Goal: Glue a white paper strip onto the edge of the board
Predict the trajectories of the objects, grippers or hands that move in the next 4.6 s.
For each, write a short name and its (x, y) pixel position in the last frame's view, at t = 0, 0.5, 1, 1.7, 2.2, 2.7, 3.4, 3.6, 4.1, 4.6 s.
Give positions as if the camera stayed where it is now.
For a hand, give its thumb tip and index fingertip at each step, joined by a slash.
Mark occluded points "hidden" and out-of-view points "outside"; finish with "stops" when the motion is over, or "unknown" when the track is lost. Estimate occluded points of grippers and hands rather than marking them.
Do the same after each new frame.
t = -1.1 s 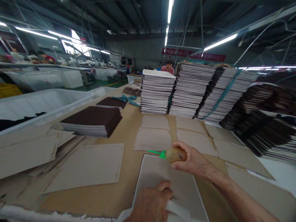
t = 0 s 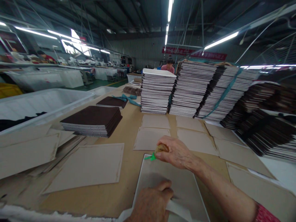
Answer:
glue bottle with green nozzle: (161, 150) (160, 147) (159, 146) (186, 148) (211, 156) (214, 160) (225, 158) (218, 163) (214, 164) (215, 165)
bundle of white paper strips: (175, 208) (176, 208) (175, 206) (175, 207) (174, 207) (175, 207) (168, 193) (152, 178) (151, 179) (162, 182)
left hand: (163, 214)/(175, 203) (162, 214)/(175, 200) (161, 216)/(175, 200) (161, 215)/(174, 198) (161, 215)/(174, 200) (160, 213)/(173, 199) (163, 198)/(172, 189) (166, 184)/(164, 182) (162, 174)/(163, 185) (176, 181)/(171, 188)
right hand: (159, 154)/(160, 150) (156, 153)/(162, 150) (158, 151)/(162, 150) (185, 153)/(189, 153) (206, 157)/(209, 159) (211, 154)/(208, 152) (230, 159)/(231, 160) (219, 165)/(223, 165) (220, 172)/(224, 172) (198, 185)/(200, 201)

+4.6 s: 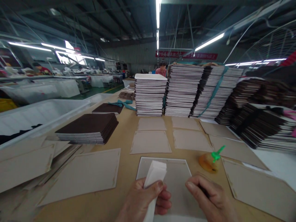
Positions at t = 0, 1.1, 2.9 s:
bundle of white paper strips: (154, 182) (152, 180) (129, 170)
left hand: (166, 179)/(164, 188) (166, 181)/(164, 194) (143, 169)/(138, 178)
right hand: (189, 182)/(192, 197) (172, 174)/(169, 182) (187, 169)/(188, 179)

